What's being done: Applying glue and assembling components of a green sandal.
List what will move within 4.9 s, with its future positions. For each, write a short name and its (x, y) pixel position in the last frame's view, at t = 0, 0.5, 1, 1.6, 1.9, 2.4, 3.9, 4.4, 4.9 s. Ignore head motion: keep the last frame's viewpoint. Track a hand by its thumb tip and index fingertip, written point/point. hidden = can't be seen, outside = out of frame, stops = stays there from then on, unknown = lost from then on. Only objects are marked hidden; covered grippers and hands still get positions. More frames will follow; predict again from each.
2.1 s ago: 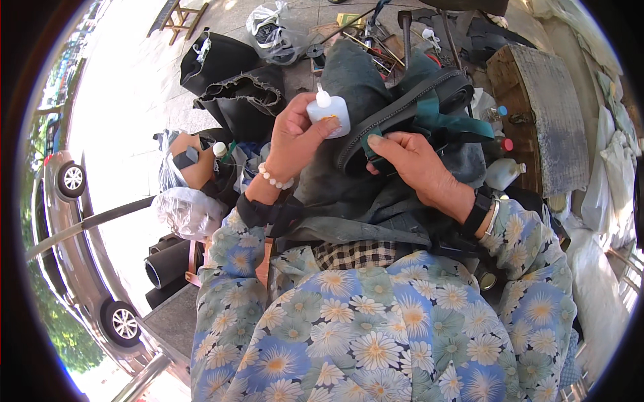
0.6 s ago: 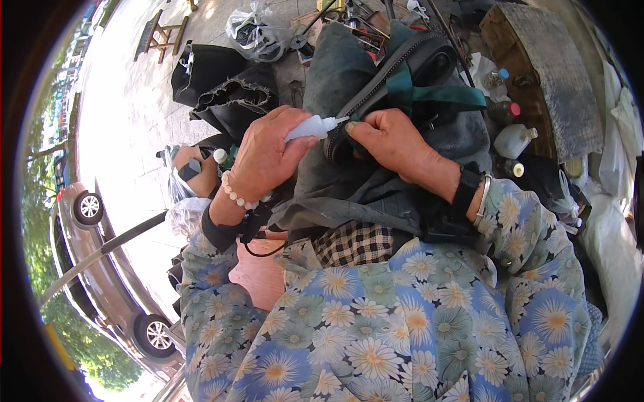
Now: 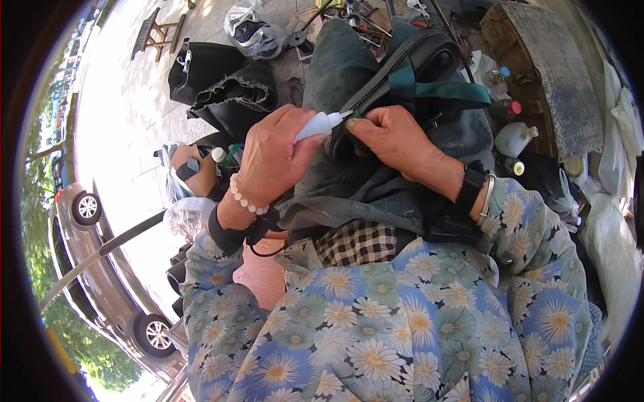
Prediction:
small white glue bottle: (316, 126) (317, 129) (315, 140) (306, 155) (267, 136) (272, 119) (194, 112) (210, 99) (204, 96)
black sandal with green straps: (394, 84) (395, 84) (397, 86) (395, 88) (395, 90) (392, 92) (380, 89) (376, 76) (377, 84)
left hand: (318, 138)/(314, 115) (317, 142)/(313, 119) (315, 153)/(310, 133) (310, 163)/(307, 147) (267, 138)/(266, 123) (265, 124)/(262, 106) (194, 114)/(194, 117) (204, 103)/(208, 105) (331, 148)/(324, 110)
right hand: (351, 124)/(357, 143) (352, 124)/(358, 143) (350, 123)/(354, 138) (353, 123)/(359, 139) (358, 125)/(358, 139) (358, 122)/(358, 139) (360, 117)/(368, 135) (354, 101)/(360, 120) (342, 122)/(353, 142)

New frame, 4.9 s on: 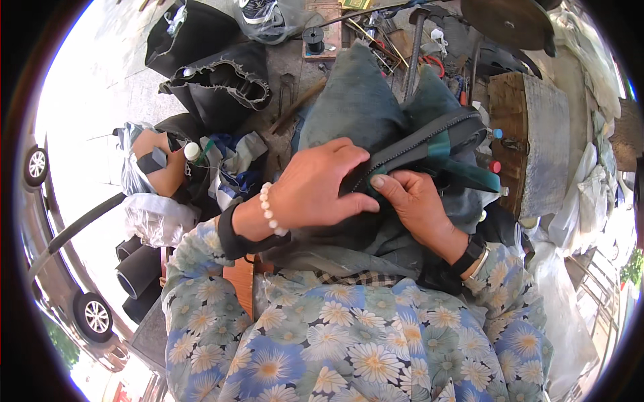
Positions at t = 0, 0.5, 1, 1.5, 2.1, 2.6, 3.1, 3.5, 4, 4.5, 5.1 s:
black sandal with green straps: (418, 149) (435, 167) (428, 196) (398, 202) (386, 193) (385, 192) (361, 220) (374, 212) (372, 209) stops
left hand: (364, 206)/(362, 161) (373, 205)/(384, 174) (374, 204)/(386, 177) (360, 210)/(363, 186) (357, 205)/(358, 179) (355, 203)/(357, 175) (328, 236)/(322, 210) (344, 230)/(343, 206) (337, 222)/(343, 197) (337, 217)/(338, 198) (335, 216)/(331, 200)
right hand: (375, 177)/(374, 194) (388, 191)/(382, 204) (436, 197)/(439, 175) (400, 198)/(397, 170) (389, 188)/(391, 169) (386, 186)/(388, 162) (358, 217)/(354, 186) (370, 210)/(371, 187) (374, 205)/(375, 184) (369, 204)/(374, 184) (367, 202)/(373, 182)

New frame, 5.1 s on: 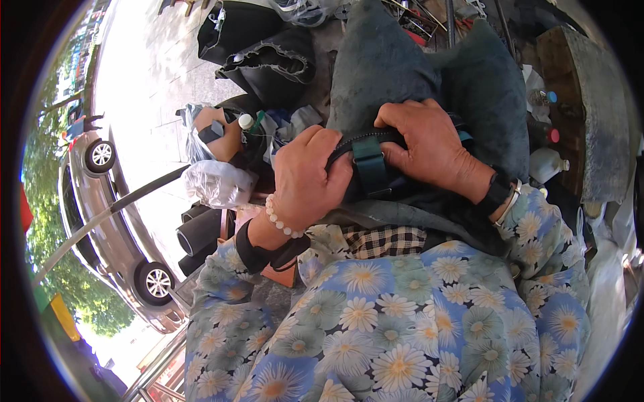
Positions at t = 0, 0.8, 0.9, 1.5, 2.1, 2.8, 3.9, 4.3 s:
black sandal with green straps: (380, 151) (374, 169) (374, 168) (376, 161) (372, 159) (374, 157) (374, 149) (373, 149)
left hand: (343, 157)/(338, 142) (344, 181)/(346, 153) (344, 182)/(346, 153) (344, 171)/(347, 145) (355, 173)/(343, 147) (347, 163)/(342, 145) (346, 153)/(341, 136) (346, 154)/(342, 136)
right hand: (381, 147)/(387, 127) (380, 168)/(380, 145) (380, 168)/(380, 146) (385, 159)/(381, 138) (387, 155)/(360, 137) (384, 150)/(367, 131) (385, 144)/(365, 123) (385, 144)/(364, 123)

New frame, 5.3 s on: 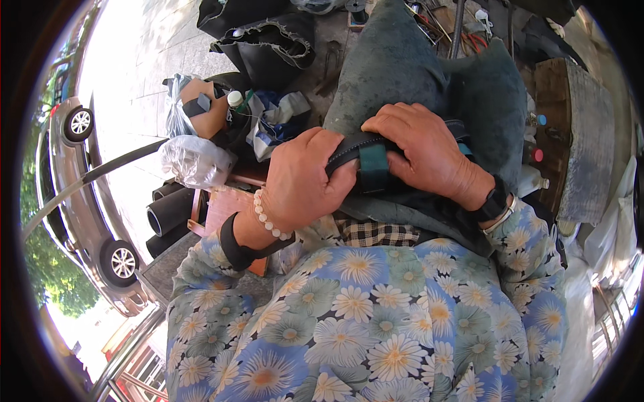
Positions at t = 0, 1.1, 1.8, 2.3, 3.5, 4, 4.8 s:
black sandal with green straps: (380, 156) (380, 153) (376, 158) (376, 154) (391, 149) (393, 146) (418, 162)
left hand: (345, 162)/(340, 144) (343, 159)/(340, 143) (343, 162)/(339, 142) (342, 159)/(340, 140) (347, 167)/(358, 123) (350, 154)/(357, 125) (347, 168)/(357, 135)
right hand: (388, 153)/(373, 129) (384, 150)/(372, 128) (381, 154)/(370, 131) (381, 150)/(370, 131) (410, 159)/(406, 119) (402, 148)/(411, 127) (464, 183)/(471, 144)

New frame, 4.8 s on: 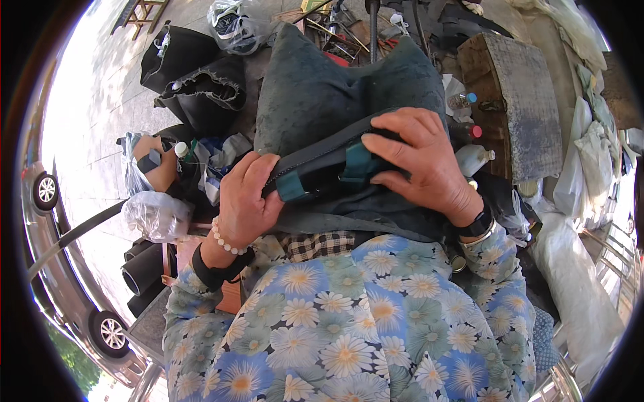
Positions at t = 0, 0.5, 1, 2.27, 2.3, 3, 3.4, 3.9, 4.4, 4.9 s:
black sandal with green straps: (335, 166) (338, 160) (333, 141) (293, 94) (293, 93) (291, 98) (298, 102) (310, 136) (310, 172) (310, 170)
left hand: (277, 188)/(276, 157) (279, 172)/(285, 143) (270, 155)/(275, 139) (261, 137)/(273, 129) (261, 137)/(273, 129) (254, 146)/(264, 138) (256, 151)/(260, 145) (251, 165)/(250, 137) (275, 182)/(283, 146) (279, 178)/(287, 146)
right hand: (387, 173)/(378, 135) (386, 157)/(374, 147) (400, 138)/(403, 100) (320, 148)/(304, 97) (320, 147)/(304, 97) (326, 103)/(318, 70) (339, 89)/(332, 62) (432, 79)/(424, 50) (320, 173)/(313, 147) (319, 168)/(319, 149)

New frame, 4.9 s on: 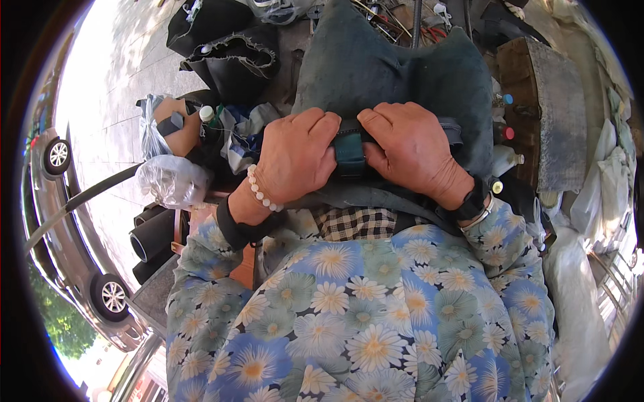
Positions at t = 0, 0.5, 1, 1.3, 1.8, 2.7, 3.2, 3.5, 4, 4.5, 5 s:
left hand: (322, 150)/(337, 118) (318, 147)/(317, 115) (323, 145)/(323, 116) (321, 146)/(320, 116) (316, 145)/(315, 116) (320, 151)/(318, 125) (317, 147)/(316, 125) (319, 136)/(322, 131) (317, 146)/(325, 134) (316, 147)/(323, 130) (314, 140)/(317, 112)
right hand: (367, 146)/(370, 125) (362, 138)/(354, 111) (362, 138)/(353, 115) (361, 141)/(347, 112) (357, 142)/(342, 117) (362, 146)/(341, 114) (362, 145)/(340, 112) (363, 145)/(339, 111) (360, 146)/(343, 117) (360, 143)/(349, 118) (365, 137)/(340, 104)

